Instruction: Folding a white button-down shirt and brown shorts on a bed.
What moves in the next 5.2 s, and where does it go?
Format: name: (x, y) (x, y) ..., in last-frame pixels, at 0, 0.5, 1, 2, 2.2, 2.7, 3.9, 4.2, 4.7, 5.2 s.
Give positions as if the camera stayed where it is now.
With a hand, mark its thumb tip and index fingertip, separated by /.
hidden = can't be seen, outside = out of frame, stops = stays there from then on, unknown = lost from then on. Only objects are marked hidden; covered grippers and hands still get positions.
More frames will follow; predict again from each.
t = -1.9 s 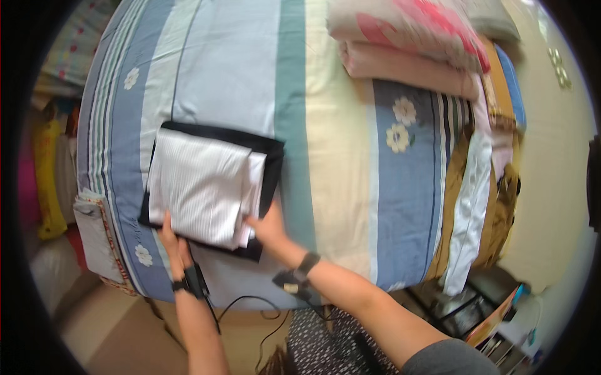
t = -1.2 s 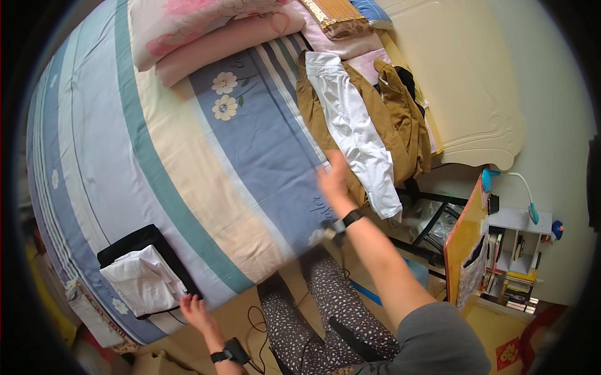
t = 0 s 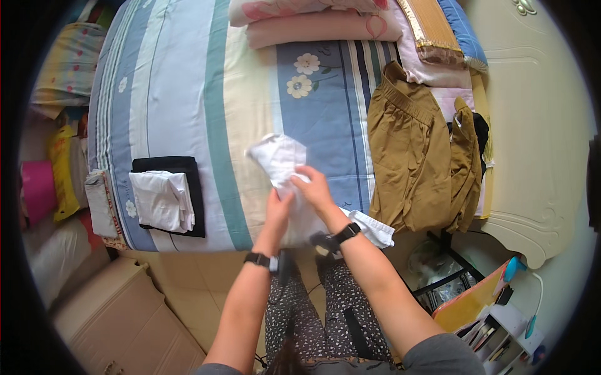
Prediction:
white button-down shirt: (299, 192) hidden hidden outside outside (385, 367) outside hidden outside hidden
left hand: (293, 193)/(288, 182) (210, 285)/(160, 279) unknown
right hand: (291, 178)/(297, 167) (297, 338)/(273, 313) unknown

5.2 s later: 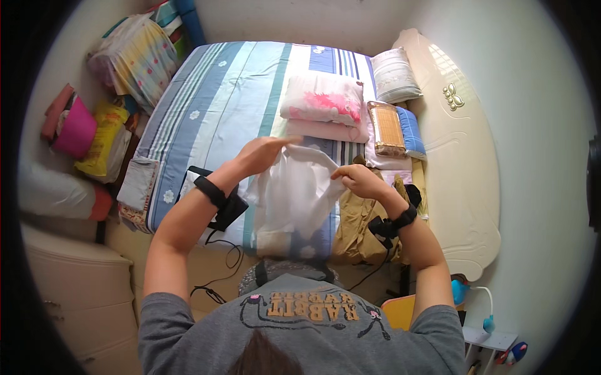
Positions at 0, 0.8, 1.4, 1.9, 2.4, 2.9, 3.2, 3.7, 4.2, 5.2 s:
white button-down shirt: (299, 192) (289, 180) (297, 186) (291, 193) (288, 192) (285, 190) (313, 173) (320, 177) (306, 196) (290, 203)
left hand: (281, 146)/(299, 138) (274, 124)/(289, 133) (281, 155)/(282, 158) (291, 166)/(289, 162) (295, 164)/(293, 158) (300, 173)/(320, 151) (278, 198)/(280, 189) (237, 186)/(234, 184) (217, 231)/(214, 225) (244, 239)/(241, 237)
right hand: (342, 180)/(335, 178) (315, 164)/(320, 164) (326, 159)/(334, 157) (324, 158)/(335, 161) (312, 164)/(314, 161) (313, 157)/(309, 152) (352, 137)/(353, 135) (394, 170)/(397, 168) (406, 168)/(409, 159) (335, 262)/(340, 259)

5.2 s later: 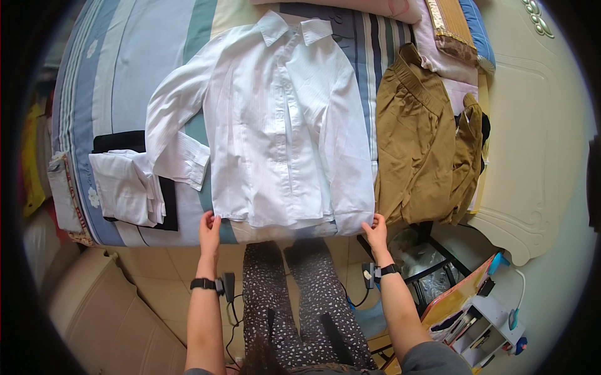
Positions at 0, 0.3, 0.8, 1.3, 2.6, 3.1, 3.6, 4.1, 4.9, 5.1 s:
white button-down shirt: (280, 131) (282, 129) (284, 128) (290, 125) (295, 137) (293, 136) (293, 142) (307, 142) (326, 145) (328, 149)
left hand: (217, 218)/(212, 211) (215, 209)/(214, 206) (210, 205)/(213, 202) (207, 202)/(215, 202) (191, 171)/(192, 172) (85, 198)/(86, 193) (207, 138)/(214, 128) (277, 158)/(285, 163) (362, 81)/(371, 63) (363, 82)/(362, 70)
right hand: (363, 223)/(370, 214) (418, 201)/(420, 198) (342, 222)/(344, 207) (351, 198)/(356, 195) (310, 213)/(316, 218) (309, 216)/(317, 219) (318, 219)/(326, 216) (323, 253)/(324, 256) (354, 225)/(353, 229) (365, 227)/(364, 230)

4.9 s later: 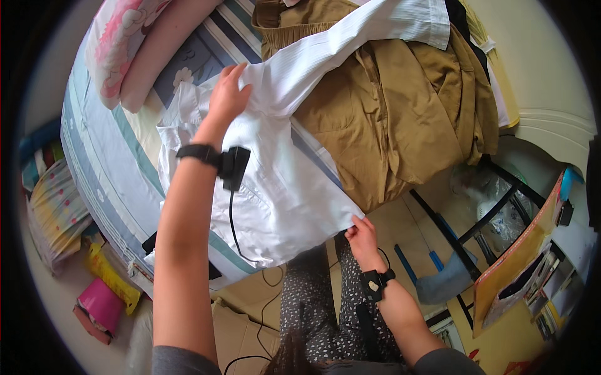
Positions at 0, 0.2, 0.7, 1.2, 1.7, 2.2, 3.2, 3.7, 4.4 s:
white button-down shirt: (258, 173) (262, 175) (262, 173) (262, 171) (273, 165) (264, 167) (276, 158) (285, 161) (271, 157)
left hand: (251, 86)/(244, 61) (259, 81)/(254, 67) (227, 122)/(215, 110) (307, 225)/(305, 218) (219, 129)/(221, 132) (195, 137)/(193, 134) (198, 91)/(197, 91) (246, 74)/(249, 59) (248, 79)/(235, 66)
right hand: (353, 215)/(354, 220) (369, 211)/(369, 214) (382, 205)/(376, 207) (345, 228)/(351, 225) (325, 230)/(323, 226) (303, 212)/(307, 210) (306, 53)/(306, 49) (450, 2)/(448, 1) (484, 46)/(488, 48)

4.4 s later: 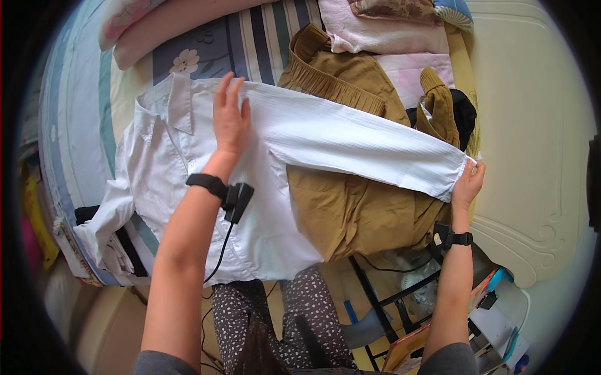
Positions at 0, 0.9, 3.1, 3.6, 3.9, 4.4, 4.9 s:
white button-down shirt: (230, 178) (220, 188) (211, 182) (176, 212) (209, 185) (204, 188) (211, 192)
left hand: (248, 98)/(243, 77) (210, 286)/(198, 279) (313, 247)/(314, 237) (301, 267)/(299, 267) (283, 271)/(282, 262) (233, 259)/(238, 255) (216, 81)/(203, 80)
right hand: (469, 161)/(471, 162) (344, 246)/(344, 238) (482, 175)/(479, 168) (122, 311)/(116, 299) (132, 301)/(124, 286) (298, 253)/(297, 249) (292, 263)/(292, 261)

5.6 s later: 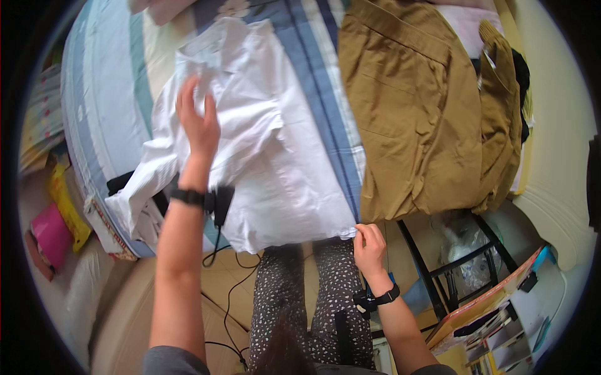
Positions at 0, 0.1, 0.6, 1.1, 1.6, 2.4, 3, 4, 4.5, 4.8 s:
white button-down shirt: (263, 145) (258, 143) (259, 141) (213, 163) (246, 159) (230, 158) (225, 135) (301, 121) (292, 132) (293, 130)
left hand: (208, 97)/(199, 79) (182, 167)/(172, 158) (197, 205)/(198, 204) (215, 261)/(206, 253) (322, 250)/(329, 241) (240, 245)/(230, 238) (256, 247)/(244, 230) (269, 235)/(262, 228) (283, 236)/(285, 237) (286, 242)/(285, 241)
right hand: (356, 233)/(357, 226) (344, 235)/(343, 232) (289, 123)/(289, 119) (257, 57)/(270, 55) (273, 80)/(268, 53) (259, 234)/(263, 231) (112, 208)/(109, 207) (191, 68)/(202, 62) (175, 81)/(183, 76) (193, 81)/(190, 66)

